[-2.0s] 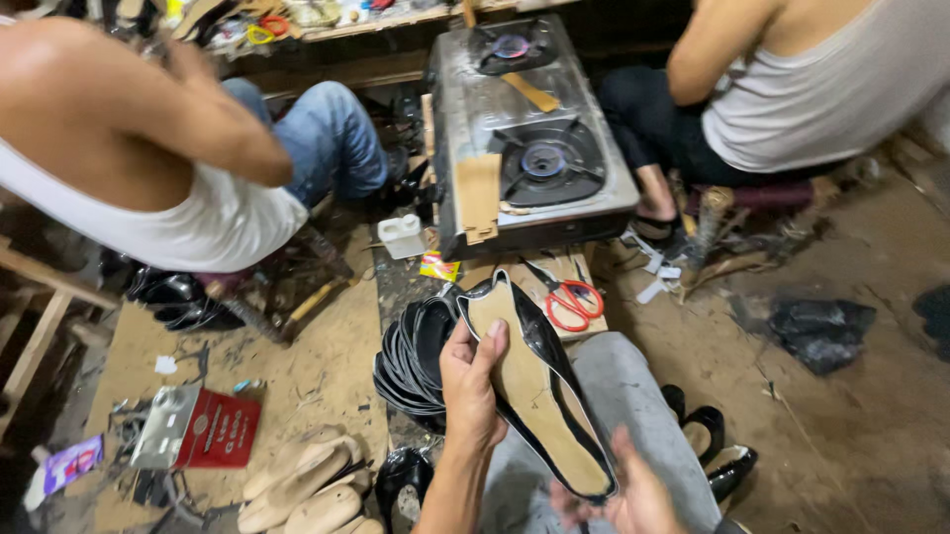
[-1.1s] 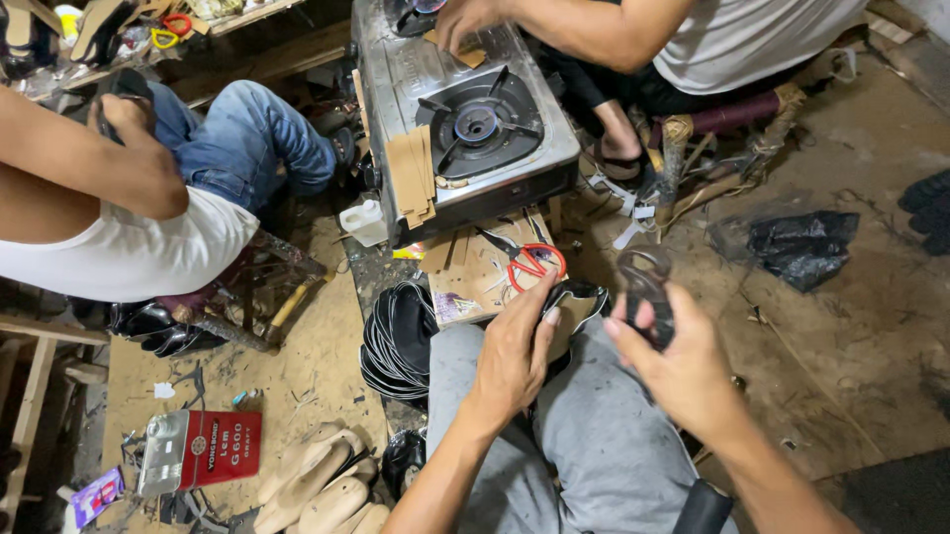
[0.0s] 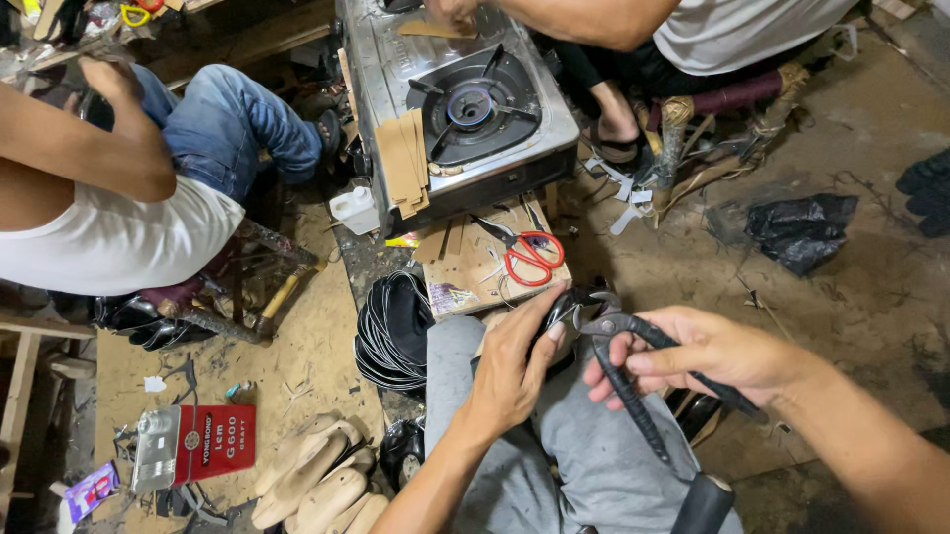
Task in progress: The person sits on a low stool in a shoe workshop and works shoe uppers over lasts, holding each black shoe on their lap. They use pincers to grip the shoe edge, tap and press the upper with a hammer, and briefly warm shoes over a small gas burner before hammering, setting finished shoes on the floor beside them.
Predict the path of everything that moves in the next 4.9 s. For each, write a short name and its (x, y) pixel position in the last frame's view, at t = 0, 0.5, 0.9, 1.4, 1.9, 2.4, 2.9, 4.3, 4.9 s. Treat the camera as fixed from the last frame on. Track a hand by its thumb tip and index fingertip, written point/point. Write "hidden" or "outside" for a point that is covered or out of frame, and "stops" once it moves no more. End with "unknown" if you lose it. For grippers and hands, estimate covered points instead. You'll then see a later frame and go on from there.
black shoe on a wooden last: (540, 335) (554, 334) (548, 341) (543, 342) (543, 336) (555, 337) (558, 340) (551, 358) (551, 364)
metal pincers with black handles: (631, 353) (612, 359) (644, 364) (625, 332) (601, 324) (591, 327) (595, 320) (601, 316) (631, 332)
left hand: (559, 331)/(558, 284) (573, 340)/(568, 280) (579, 343)/(579, 288) (580, 334)/(582, 279) (566, 327)/(576, 266) (555, 311)/(562, 277) (562, 306)/(564, 278) (563, 307)/(575, 283) (566, 309)/(579, 285)
right hand: (631, 360)/(617, 367) (597, 356)/(589, 366) (619, 360)/(625, 375) (617, 353)/(636, 345) (634, 355)/(627, 340) (624, 348)/(618, 335) (628, 340)/(626, 331) (622, 346)/(632, 334) (608, 351)/(619, 348)

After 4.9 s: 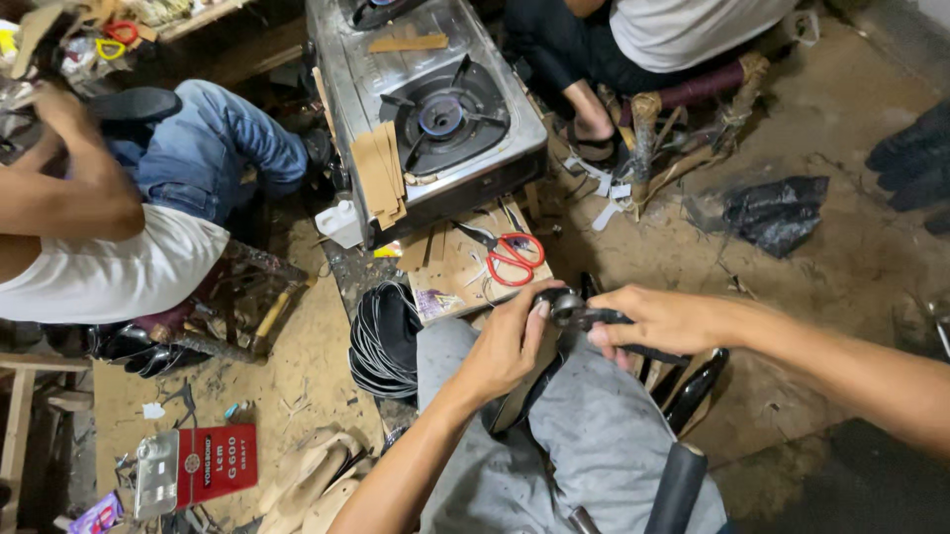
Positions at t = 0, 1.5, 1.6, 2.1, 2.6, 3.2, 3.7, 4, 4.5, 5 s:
black shoe on a wooden last: (534, 360) (536, 404) (541, 406) (544, 407) (550, 410) (552, 412) (551, 413) (552, 413) (547, 418) (555, 401)
metal pincers with black handles: (606, 323) outside stops
cobbler's hammer with black handle: (675, 495) (731, 495) (681, 396) (599, 338) (574, 359) (620, 356) (598, 393) (636, 387) (661, 474) (643, 475)
left hand: (544, 305)/(557, 282) (515, 342)/(522, 310) (543, 355)/(544, 326) (541, 351)/(538, 318) (543, 348)/(535, 310) (473, 318)/(540, 311) (472, 317)/(543, 311) (472, 316)/(545, 309) (531, 363)/(535, 339) (534, 364)/(533, 313)
right hand: (588, 344)/(600, 340) (743, 495)/(707, 457) (698, 445)/(684, 401) (586, 373)/(590, 355) (583, 372)/(593, 358) (587, 367)/(595, 357) (584, 409)/(589, 375) (616, 422)/(614, 385) (660, 456)/(657, 431) (636, 404)/(613, 384)

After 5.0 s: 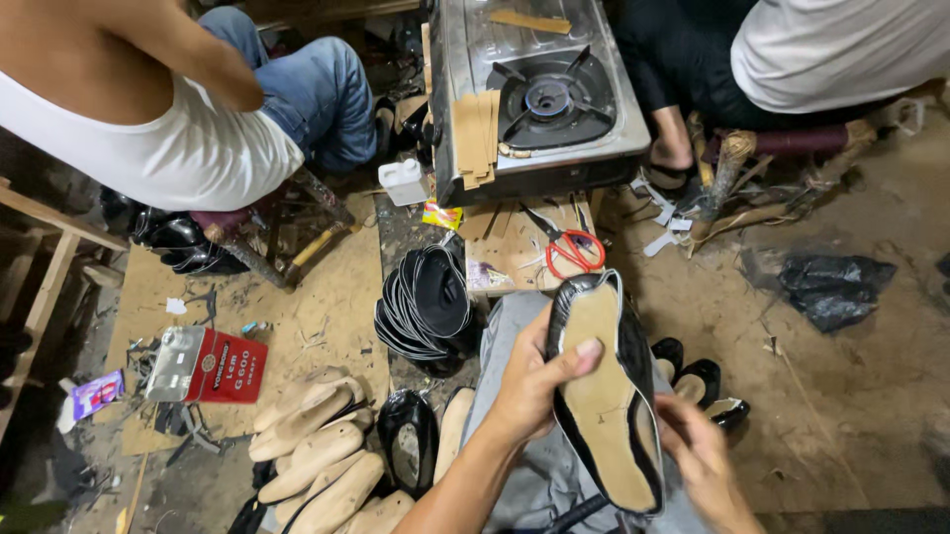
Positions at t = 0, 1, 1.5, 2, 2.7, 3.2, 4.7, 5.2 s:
black shoe on a wooden last: (606, 392) (584, 73) (596, 74) (548, 298) (530, 304) (538, 342) (556, 328) (553, 321)
metal pincers with black handles: (582, 515) hidden hidden hidden hidden (620, 361) (628, 379) (621, 369)
cobbler's hammer with black handle: (682, 510) outside stops
left hand: (598, 350)/(602, 304) (559, 359)/(560, 326) (556, 356)/(561, 326) (527, 303)/(538, 291) (514, 274)/(503, 248) (534, 293)/(522, 270) (567, 336)/(565, 282) (564, 320)/(556, 278)
right hand: (665, 423)/(642, 400) (611, 96)/(573, 75) (609, 109)/(607, 63) (541, 376)/(567, 324) (574, 505)/(561, 498) (590, 366)/(601, 361) (596, 364)/(600, 385) (591, 348)/(588, 358)

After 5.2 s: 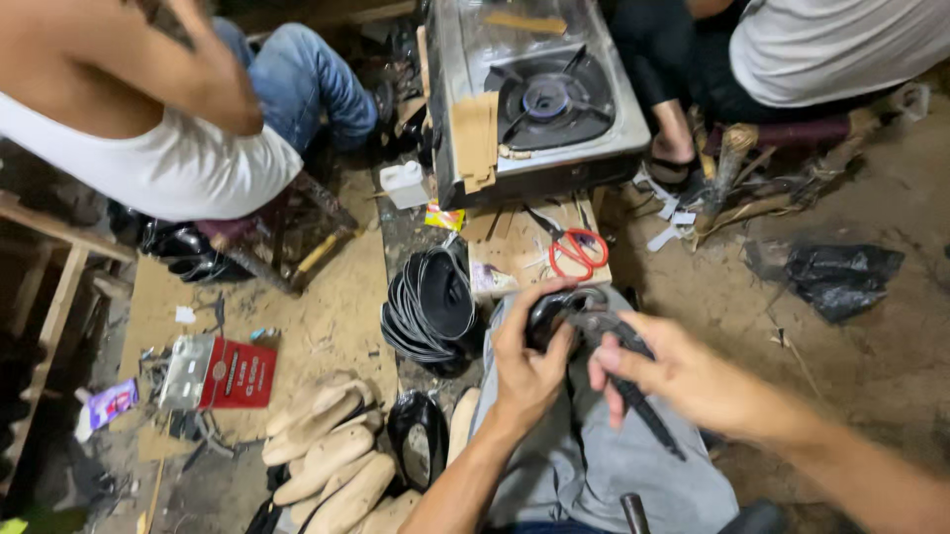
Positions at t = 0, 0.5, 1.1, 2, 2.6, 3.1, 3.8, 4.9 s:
black shoe on a wooden last: (558, 323) (544, 329) (550, 328) (553, 342) (564, 362) (557, 355) (557, 352) (562, 362)
metal pincers with black handles: (626, 371) (592, 342) (598, 328) (577, 358) (594, 361) (583, 354) (583, 362) (600, 432)
left hand: (569, 322)/(560, 280) (559, 327)/(533, 282) (564, 323)/(546, 287) (538, 323)/(554, 286) (552, 350)/(537, 278) (531, 349)/(504, 272) (533, 336)/(533, 261) (528, 358)/(526, 279)
right hand: (596, 350)/(593, 359) (576, 358)/(594, 342) (603, 364)/(614, 340) (587, 366)/(600, 353) (597, 405)/(603, 387) (602, 388)/(608, 363) (603, 386)/(601, 372) (562, 421)/(559, 423)

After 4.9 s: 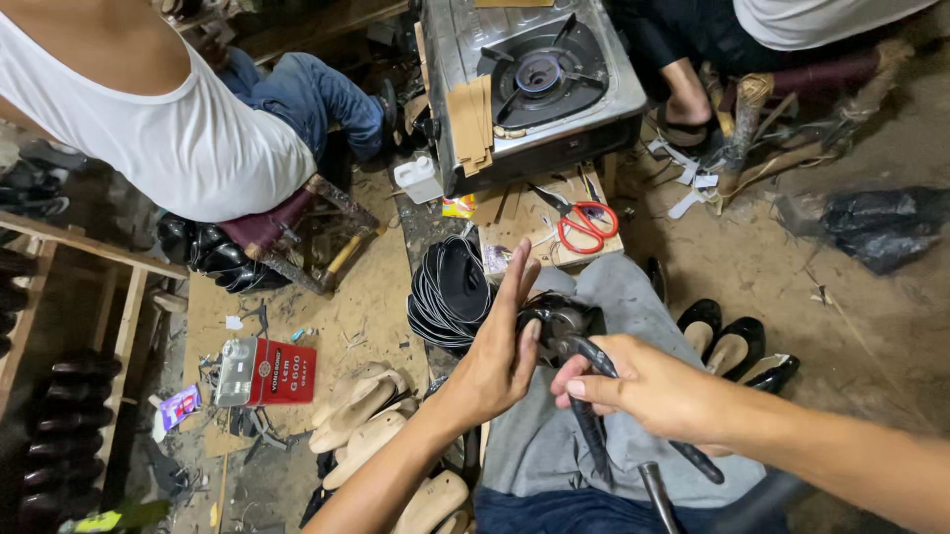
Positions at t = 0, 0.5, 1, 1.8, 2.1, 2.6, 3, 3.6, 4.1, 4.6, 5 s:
black shoe on a wooden last: (561, 326) (546, 327) (535, 322) (553, 333) (546, 328) (546, 332) (548, 335) (546, 340) (535, 340) (524, 330) (514, 331)
metal pincers with black handles: (609, 393) (566, 346) (578, 308) (603, 382) (567, 371) (565, 384) (567, 392) (555, 408) (532, 416) (568, 504) (574, 512)
left hand: (530, 326)/(518, 249) (520, 325)/(517, 261) (522, 324)/(512, 253) (527, 346)/(520, 271) (522, 338)/(518, 278) (522, 347)/(522, 291) (522, 361)/(522, 304) (520, 373)/(519, 323) (508, 372)/(508, 337) (488, 354)/(502, 316) (453, 335)/(469, 305)
right hand: (570, 386)/(568, 389) (588, 368)/(581, 355) (543, 323)/(554, 297) (586, 411)/(574, 392) (565, 389)/(579, 366) (558, 399)/(574, 383) (559, 416)/(574, 403) (541, 421)/(555, 406) (524, 436)/(533, 411) (579, 493)/(568, 466) (717, 485)/(701, 439)

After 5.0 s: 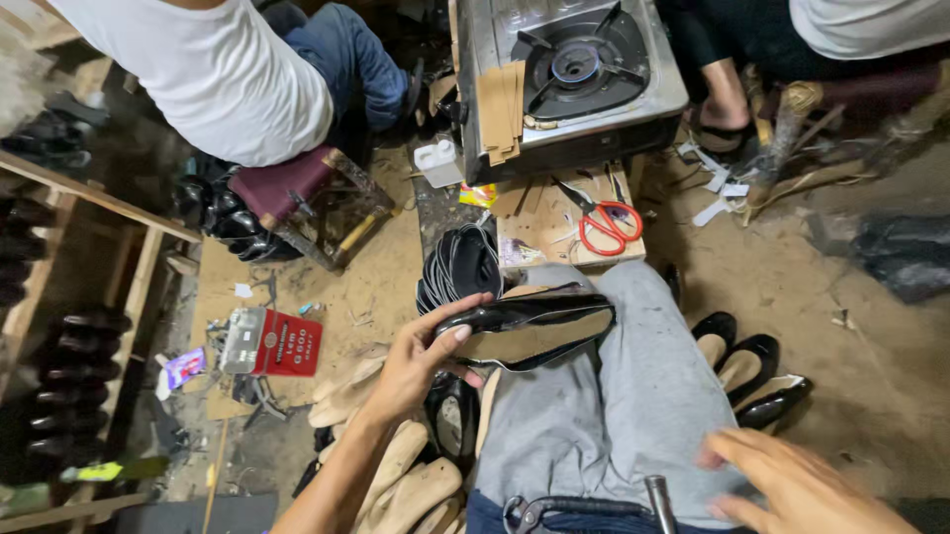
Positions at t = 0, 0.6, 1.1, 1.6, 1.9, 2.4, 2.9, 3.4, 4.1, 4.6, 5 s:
black shoe on a wooden last: (525, 329) (615, 321) (634, 314) (641, 314) (634, 316) (637, 317) (629, 309) (616, 318) (588, 377) (586, 383) (593, 379)
cobbler's hammer with black handle: (662, 507) (721, 387) (604, 359) (668, 357) (672, 347) (657, 344) (643, 341) (647, 341) (794, 310) (686, 333) (793, 438)
left hand: (464, 328)/(481, 298) (559, 337)/(556, 297) (583, 330)/(581, 313) (587, 330)/(578, 309) (584, 332)/(576, 307) (581, 331)/(573, 305) (575, 329)/(567, 302) (565, 329)/(553, 296) (593, 318)/(596, 297) (595, 324)/(598, 294) (556, 260)/(617, 293)
right hand: (717, 504)/(705, 455) (703, 434)/(706, 400) (613, 376)/(622, 351) (625, 375)/(630, 352) (624, 362)/(630, 345) (632, 379)/(627, 368) (624, 363)/(633, 346) (636, 370)/(648, 356) (782, 316)/(752, 326) (672, 337)/(671, 356) (732, 419)/(730, 387)

